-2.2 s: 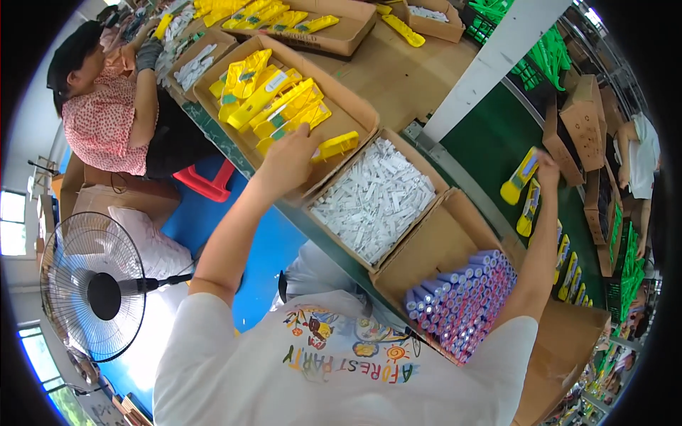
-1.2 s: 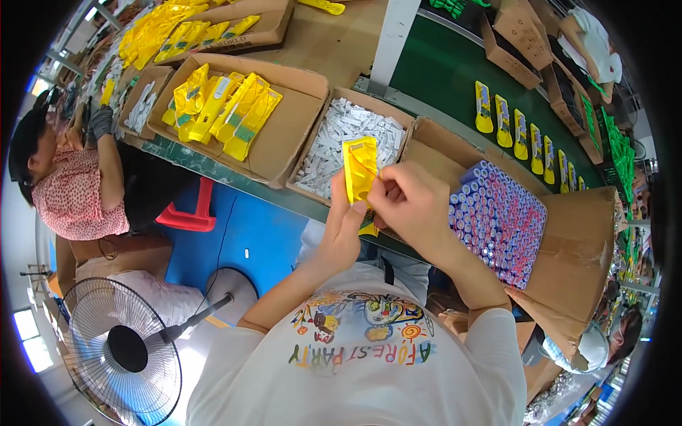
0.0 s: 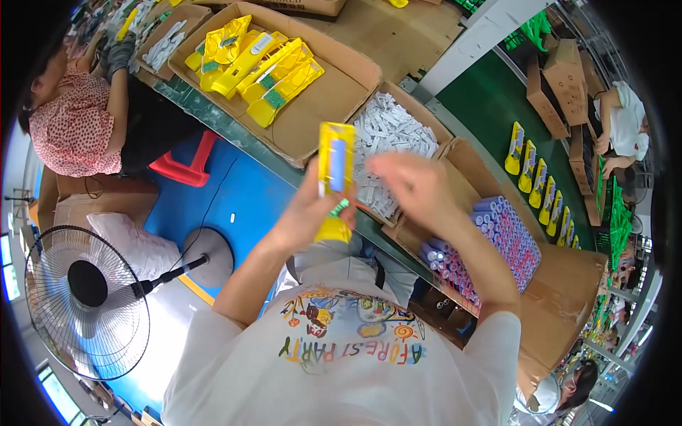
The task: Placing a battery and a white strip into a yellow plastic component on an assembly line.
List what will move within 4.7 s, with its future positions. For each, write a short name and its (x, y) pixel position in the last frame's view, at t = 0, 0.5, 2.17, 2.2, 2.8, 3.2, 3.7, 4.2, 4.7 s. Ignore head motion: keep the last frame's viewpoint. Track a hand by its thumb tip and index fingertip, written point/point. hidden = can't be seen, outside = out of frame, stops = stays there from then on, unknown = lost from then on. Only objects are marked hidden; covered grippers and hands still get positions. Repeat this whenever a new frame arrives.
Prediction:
yellow plastic housing: (336, 183) (339, 194) (460, 172) (485, 146) (521, 152) stops
yellow plastic housing: (286, 93) (286, 93) (286, 93) (286, 93) (364, 156) (386, 192) (401, 228) (335, 189) (334, 196)
purple cylindrical battery: (337, 165) (342, 179) (475, 161) (497, 137) (524, 147) stops
purple cylindrical battery: hidden hidden hidden hidden hidden hidden (454, 213) (338, 173) (329, 180)
left hand: (341, 200)/(343, 155) (342, 197)/(348, 166) (363, 160)/(371, 139) (344, 135)/(349, 117) (391, 178)/(387, 136) (390, 209)/(393, 176) (404, 247)/(416, 214) (345, 205)/(348, 166) (351, 199)/(348, 166)
right hand: (381, 181)/(373, 168) (392, 165)/(389, 157) (493, 126)/(485, 119) (519, 113)/(508, 106) (412, 210)/(397, 195) (397, 227)/(407, 228) (455, 234)/(460, 220) (383, 190)/(374, 174) (397, 182)/(404, 176)

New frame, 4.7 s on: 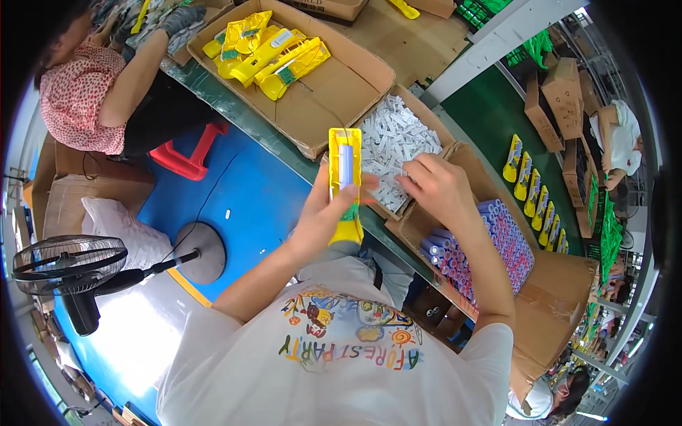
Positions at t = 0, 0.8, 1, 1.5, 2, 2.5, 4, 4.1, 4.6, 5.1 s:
yellow plastic housing: (345, 187) (378, 194) (446, 162) (514, 152) stops
yellow plastic housing: (293, 69) (293, 69) (293, 69) (342, 89) (401, 187) (404, 218) (371, 198) (369, 198) (373, 200) (510, 138)
purple cylindrical battery: (346, 167) (387, 179) (458, 153) (487, 155) (523, 158) stops
purple cylindrical battery: hidden hidden hidden hidden hidden (463, 226) (376, 181) (374, 182) (381, 184) (517, 132)
left hand: (361, 191)/(359, 161) (385, 199)/(388, 176) (381, 157)/(387, 137) (363, 101)/(354, 78) (398, 207)/(400, 168) (406, 231)/(416, 202) (380, 196)/(383, 189) (378, 199)/(381, 191) (381, 203)/(386, 194) (277, 68)/(274, 54)
right hand: (403, 180)/(411, 174) (404, 147)/(405, 147) (479, 129)/(474, 118) (476, 120)/(479, 93) (408, 206)/(415, 203) (453, 237)/(456, 225) (404, 153)/(410, 145) (407, 153)/(415, 150) (401, 149)/(404, 142) (524, 119)/(522, 119)

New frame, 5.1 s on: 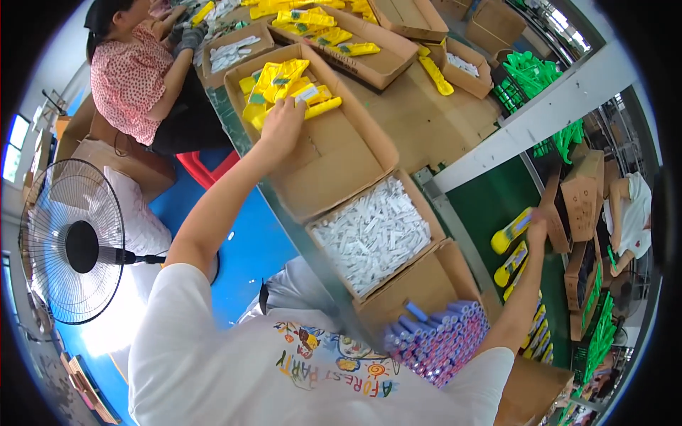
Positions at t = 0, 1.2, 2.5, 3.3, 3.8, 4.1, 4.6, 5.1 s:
yellow plastic housing: (513, 230) (504, 257) stops
yellow plastic housing: (311, 111) (371, 284) (366, 278) (304, 243) (327, 269) (333, 272) (509, 225) (503, 252)
yellow plastic housing: (293, 102) (293, 102) (293, 102) (293, 102) (293, 102) (293, 102) (293, 102) (344, 185)
purple cylindrical battery: (521, 225) (509, 253) stops
purple cylindrical battery: hidden hidden (375, 289) (299, 227) (331, 258) (337, 262) (523, 221) (507, 251)
small white strip: hidden hidden hidden hidden (384, 234) (363, 235) hidden hidden
left hand: (297, 123)/(298, 109) (362, 305)/(381, 269) (364, 296)/(377, 268) (315, 253)/(321, 226) (331, 275)/(347, 252) (345, 277)/(353, 262) (315, 140)/(318, 131) (328, 167)/(367, 174)
right hand: (531, 212)/(530, 210) (379, 297)/(380, 288) (384, 293)/(379, 300) (358, 245)/(354, 235) (374, 239)/(381, 232) (370, 242)/(384, 251) (542, 210)/(541, 202) (467, 220)/(463, 202)

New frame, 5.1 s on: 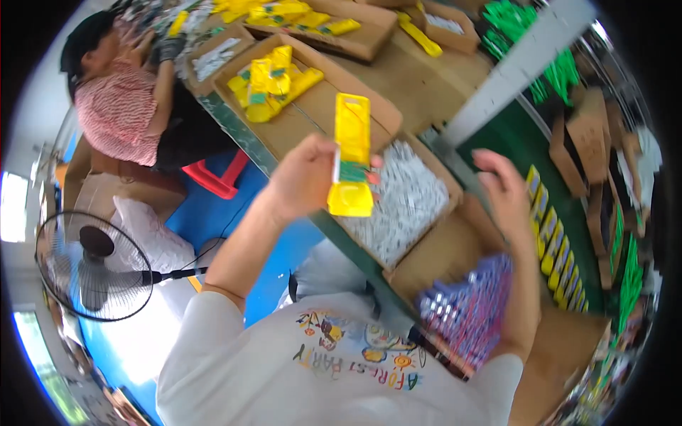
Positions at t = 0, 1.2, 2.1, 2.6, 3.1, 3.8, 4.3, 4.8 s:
yellow plastic housing: (352, 155) (403, 262) (308, 218) (336, 244) (347, 242) (355, 245) (530, 174) (530, 188)
yellow plastic housing: hidden hidden (259, 90) (259, 90) (259, 90) (259, 90) (259, 90) (327, 117)
purple cylindrical battery: hidden (479, 255) (309, 199) (348, 228) (360, 231) (369, 234) (543, 169) (541, 175)
small white strip: hidden hidden hidden (387, 189) (375, 206) (380, 203) hidden hidden
left hand: (332, 140)/(373, 142) (399, 278)/(417, 247) (314, 228)/(330, 203) (342, 244)/(361, 223) (361, 247)/(368, 232) (366, 246)/(375, 231) (300, 128)/(309, 117) (347, 117)/(343, 107)
right hand: (484, 177)/(477, 158) (469, 263)/(477, 252) (381, 193)/(375, 183) (390, 191)/(383, 182) (375, 208)/(386, 197) (385, 212)/(401, 226) (556, 154)/(553, 148) (500, 178)/(499, 160)

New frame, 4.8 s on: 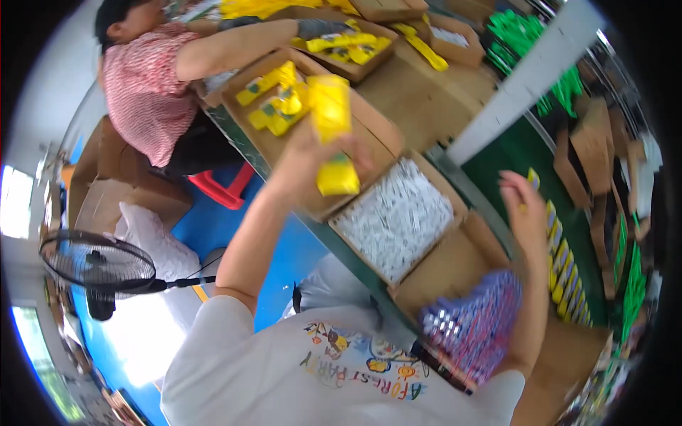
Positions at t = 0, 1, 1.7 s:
yellow plastic housing: (334, 134) (404, 262) (402, 298)
purple cylindrical battery: (546, 188) (538, 210) (538, 210)
purple cylindrical battery: hidden (448, 307) (425, 289)
left hand: (353, 134)/(349, 123) (403, 279)/(413, 257) (403, 310)/(422, 288)
right hand: (505, 193)/(504, 175) (429, 308)/(436, 295) (428, 322)/(422, 310)

